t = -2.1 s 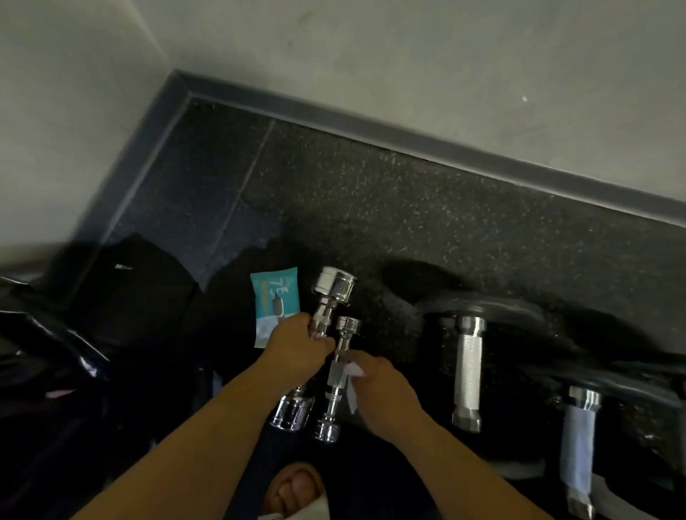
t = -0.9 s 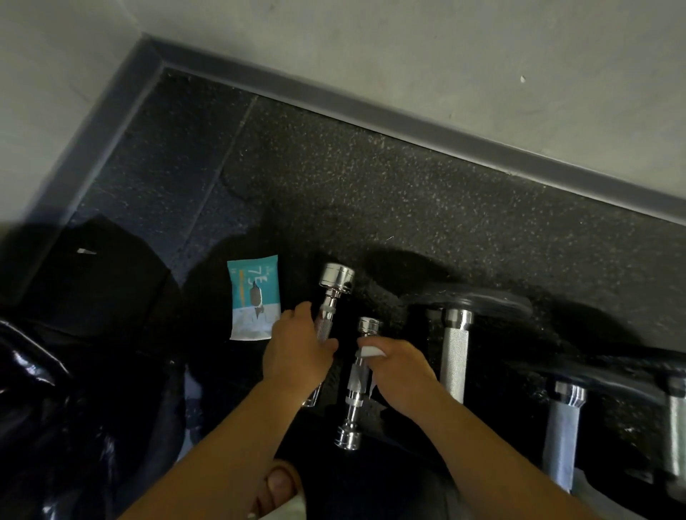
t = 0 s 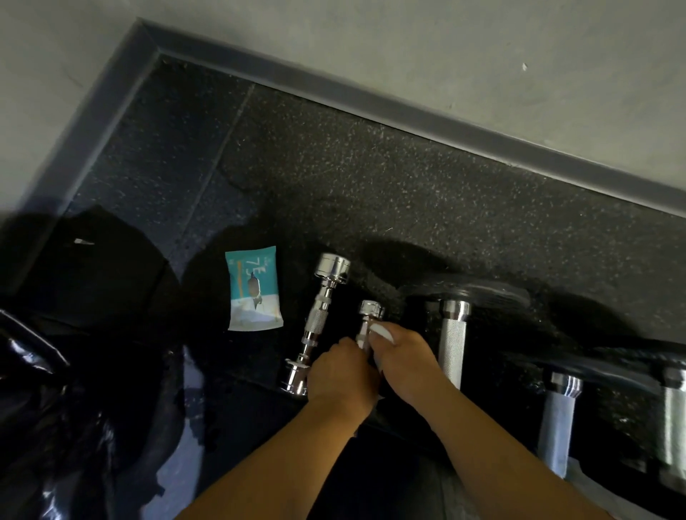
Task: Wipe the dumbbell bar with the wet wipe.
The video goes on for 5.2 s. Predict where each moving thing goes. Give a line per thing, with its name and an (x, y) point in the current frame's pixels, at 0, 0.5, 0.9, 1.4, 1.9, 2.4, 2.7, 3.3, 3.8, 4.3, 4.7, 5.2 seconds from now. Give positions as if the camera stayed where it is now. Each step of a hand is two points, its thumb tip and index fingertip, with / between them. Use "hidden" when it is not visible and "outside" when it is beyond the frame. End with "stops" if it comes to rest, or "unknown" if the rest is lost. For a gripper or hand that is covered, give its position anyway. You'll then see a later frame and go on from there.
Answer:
chrome dumbbell with smaller heads: (360, 356) (381, 348) hidden hidden hidden hidden hidden hidden hidden hidden hidden hidden
white wet wipe: (382, 333) (437, 323) hidden hidden hidden hidden hidden hidden hidden hidden hidden hidden
left hand: (365, 357)/(356, 351) (394, 351)/(379, 356) unknown
right hand: (371, 330)/(358, 330) (425, 304)/(426, 312) unknown

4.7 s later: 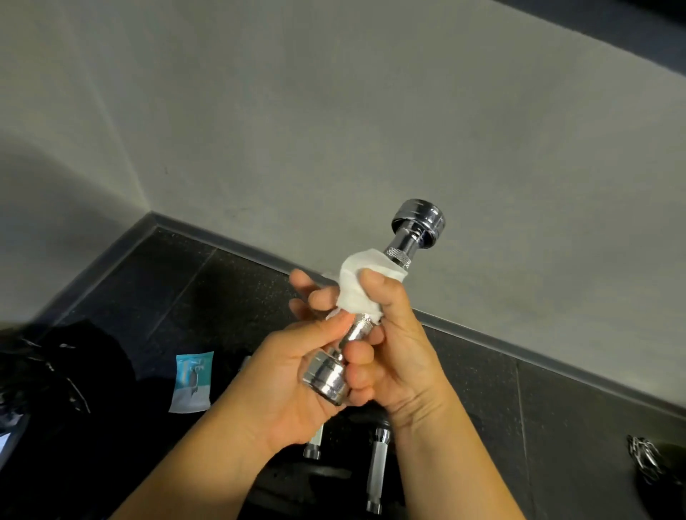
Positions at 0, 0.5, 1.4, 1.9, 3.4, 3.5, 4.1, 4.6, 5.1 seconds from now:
chrome dumbbell with smaller heads: (375, 295) (365, 310) (355, 304) (322, 361) (328, 335) (329, 333) (315, 328) (272, 303) (272, 300)
white wet wipe: (367, 282) (373, 270) (351, 289) (317, 347) (329, 387) (332, 379) (323, 362) (394, 326) (330, 333)
left hand: (365, 309)/(385, 339) (364, 330)/(351, 359) (356, 333)/(348, 356) (332, 290)/(331, 312) (323, 305)/(331, 286) (331, 307)/(333, 286) (330, 309)/(319, 298) (277, 281)/(271, 275) (273, 278)/(265, 264)
right hand: (346, 268)/(304, 291) (367, 259)/(355, 268) (333, 274)/(315, 292) (291, 348)/(298, 380) (303, 382)/(306, 413) (312, 365)/(325, 393) (303, 357)/(320, 378) (395, 303)/(364, 342) (326, 314)/(315, 321)

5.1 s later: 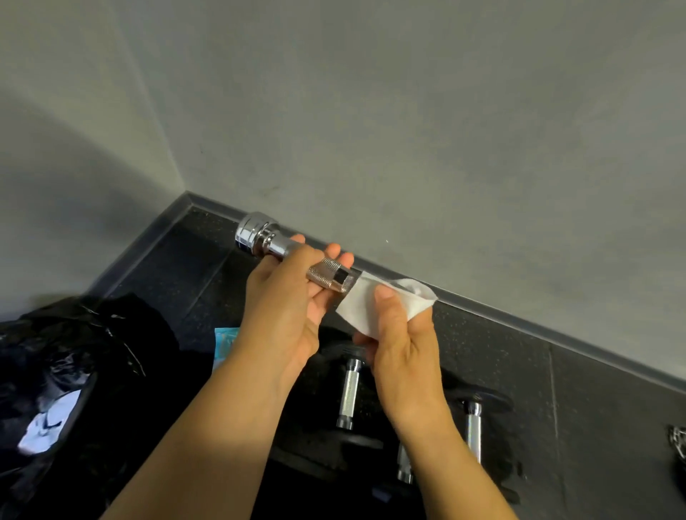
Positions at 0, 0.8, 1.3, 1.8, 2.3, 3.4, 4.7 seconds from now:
chrome dumbbell with smaller heads: (320, 271) (326, 273) (323, 275) (326, 281) (333, 283) (367, 318) (377, 315)
white wet wipe: (382, 302) (403, 290) (399, 287) (403, 286) (413, 285) (363, 252) (429, 248)
left hand: (322, 249)/(314, 235) (345, 254)/(322, 226) (351, 259)/(327, 235) (335, 254)/(350, 261) (344, 256)/(358, 260) (382, 315)/(373, 285) (401, 307)/(399, 297)
right hand: (380, 283)/(365, 291) (399, 275)/(383, 311) (397, 277)/(368, 309) (407, 277)/(361, 278) (417, 269)/(373, 285) (352, 235)/(370, 235) (399, 232)/(400, 241)

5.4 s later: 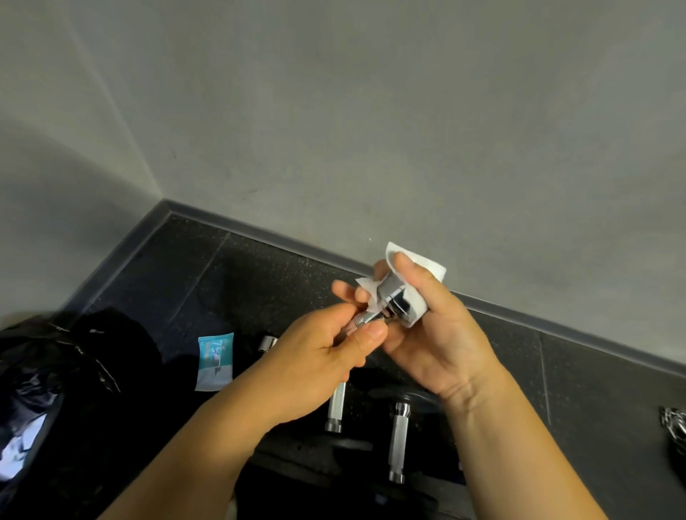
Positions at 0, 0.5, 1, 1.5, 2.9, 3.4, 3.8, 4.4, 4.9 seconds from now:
chrome dumbbell with smaller heads: (346, 338) (350, 338) (342, 336) (332, 332) (290, 352) (281, 370) (280, 380) (284, 387) (285, 388)
white wet wipe: (409, 281) (418, 285) (418, 284) (407, 278) (342, 342) (307, 362) (300, 371) (301, 377) (304, 376)
left hand: (386, 320)/(389, 339) (390, 319)/(387, 344) (386, 315)/(388, 333) (378, 308)/(375, 333) (303, 333)/(314, 334) (294, 359)/(294, 363) (290, 372)/(291, 374) (296, 377)/(295, 378) (289, 380)/(291, 384)
right hand: (389, 257)/(371, 279) (398, 263)/(373, 275) (402, 258)/(372, 269) (393, 250)/(362, 265) (327, 327)/(316, 327) (298, 359)/(289, 354) (292, 370)/(283, 369) (294, 375)/(286, 378) (295, 376)/(289, 383)

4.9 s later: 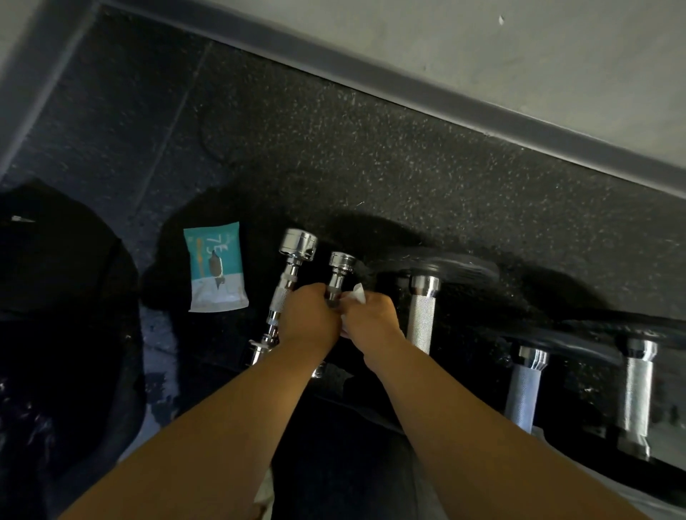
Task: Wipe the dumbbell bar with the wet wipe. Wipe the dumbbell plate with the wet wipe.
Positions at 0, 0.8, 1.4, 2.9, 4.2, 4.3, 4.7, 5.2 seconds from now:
white wet wipe: (358, 295) (455, 328) (413, 292) hidden hidden hidden hidden hidden
left hand: (334, 298)/(338, 305) (416, 338)/(417, 331) (426, 357)/(431, 355) unknown
right hand: (343, 293)/(334, 306) (440, 289)/(447, 332) (404, 269)/(436, 283) unknown

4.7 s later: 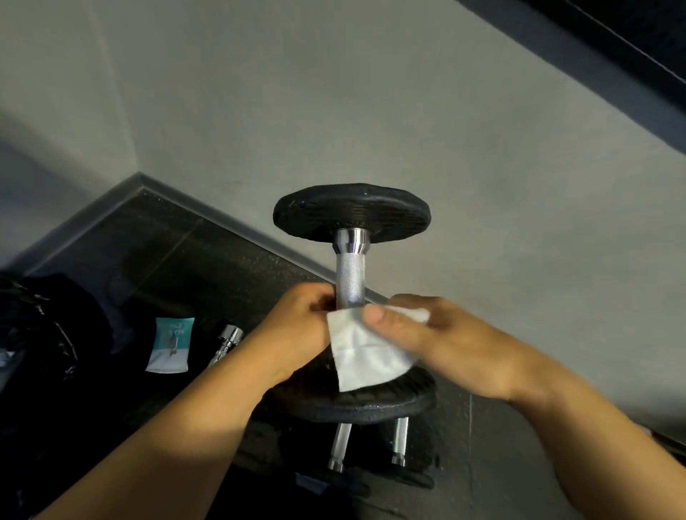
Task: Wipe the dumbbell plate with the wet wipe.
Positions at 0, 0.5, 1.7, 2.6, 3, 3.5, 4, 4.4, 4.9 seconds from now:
white wet wipe: (370, 345) (347, 343) (333, 354) (322, 359) (321, 340) (332, 348) (311, 345) (329, 340) (328, 343)
dumbbell with black plates: (350, 300) (344, 295) (332, 305) (328, 299) (321, 285) (335, 290) (322, 302) (339, 294) (334, 296)
left hand: (370, 316)/(372, 316) (367, 292)/(367, 297) (352, 275)/(354, 283) (353, 270)/(346, 275) (338, 249)/(350, 262) (360, 257)/(366, 265) (348, 271)/(343, 270) (352, 252)/(364, 262) (340, 247)/(362, 264)
right hand: (364, 308)/(366, 346) (321, 359)/(347, 353) (319, 365)/(309, 347) (299, 359)/(303, 332) (318, 357)/(295, 345) (329, 361)/(305, 350) (290, 365)/(291, 343) (308, 355)/(312, 340) (309, 365)/(328, 348)

